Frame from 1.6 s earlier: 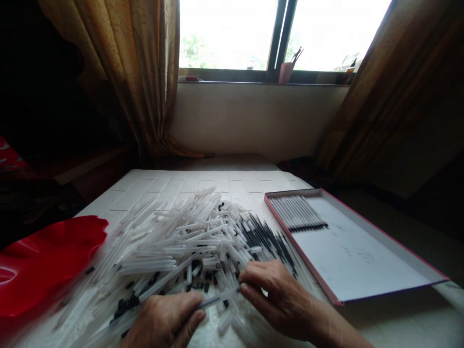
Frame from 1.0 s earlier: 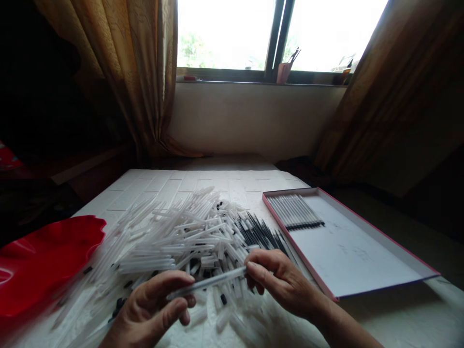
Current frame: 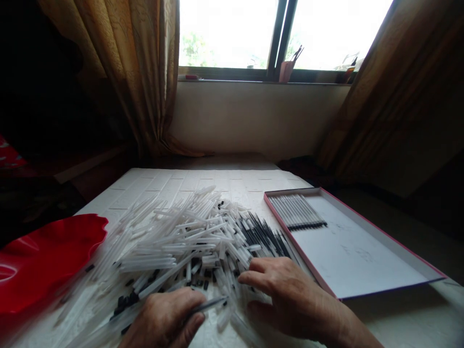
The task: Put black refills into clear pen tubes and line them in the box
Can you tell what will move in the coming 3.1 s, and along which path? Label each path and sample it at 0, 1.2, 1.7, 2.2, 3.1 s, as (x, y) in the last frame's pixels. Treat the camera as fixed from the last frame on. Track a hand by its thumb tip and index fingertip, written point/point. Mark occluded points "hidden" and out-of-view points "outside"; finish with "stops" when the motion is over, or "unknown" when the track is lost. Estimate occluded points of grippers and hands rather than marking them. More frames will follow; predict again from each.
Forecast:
clear pen with black refill: (197, 309) (204, 300) (204, 299) (211, 305) (215, 311)
left hand: (203, 321)/(209, 312) (198, 310)/(208, 301) (199, 310)/(207, 301) (203, 313)/(209, 301) (202, 321)/(207, 312)
right hand: (256, 305)/(248, 294) (242, 296)/(233, 295) (239, 297)/(228, 296) (232, 304)/(232, 307) (229, 307)/(235, 319)

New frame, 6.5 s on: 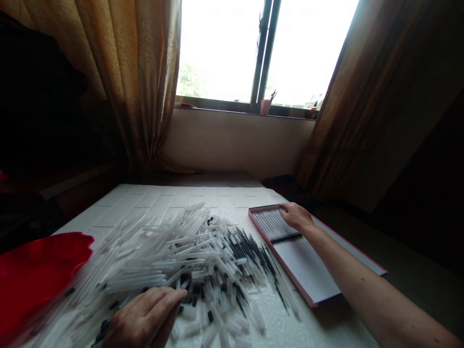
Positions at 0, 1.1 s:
left hand: (172, 307)/(184, 295) (138, 294)/(143, 276)
right hand: (276, 209)/(277, 206) (230, 279)/(244, 285)

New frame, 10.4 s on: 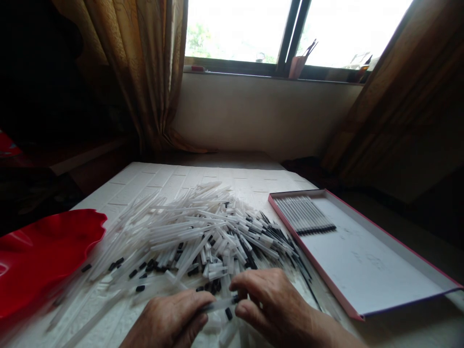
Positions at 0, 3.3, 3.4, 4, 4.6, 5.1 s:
clear pen with black refill: (216, 305) (216, 307) (215, 307) (211, 303) (221, 309) (236, 275)
left hand: (205, 317)/(219, 305) (204, 316)/(218, 306) (205, 317)/(218, 305) (203, 312)/(206, 313) (201, 315)/(207, 317) (190, 286)/(192, 287)
right hand: (234, 300)/(236, 303) (238, 295)/(247, 320) (239, 294)/(246, 317) (249, 286)/(249, 304) (227, 325)/(224, 303) (250, 279)/(245, 284)

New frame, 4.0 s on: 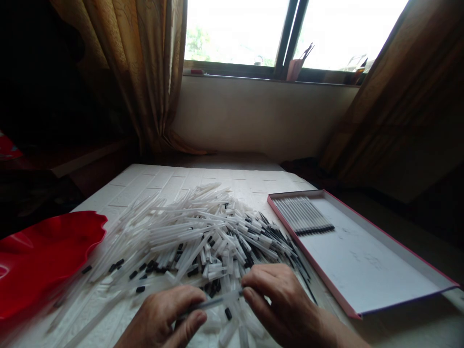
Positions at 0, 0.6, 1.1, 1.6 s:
clear pen with black refill: (210, 303) (221, 309) (235, 275) (243, 261)
left hand: (203, 312)/(206, 313) (201, 315)/(206, 317) (190, 286)/(192, 288) (209, 270)/(215, 266)
right hand: (247, 285)/(248, 304) (226, 324)/(224, 303) (250, 279)/(245, 284) (251, 269)/(241, 263)

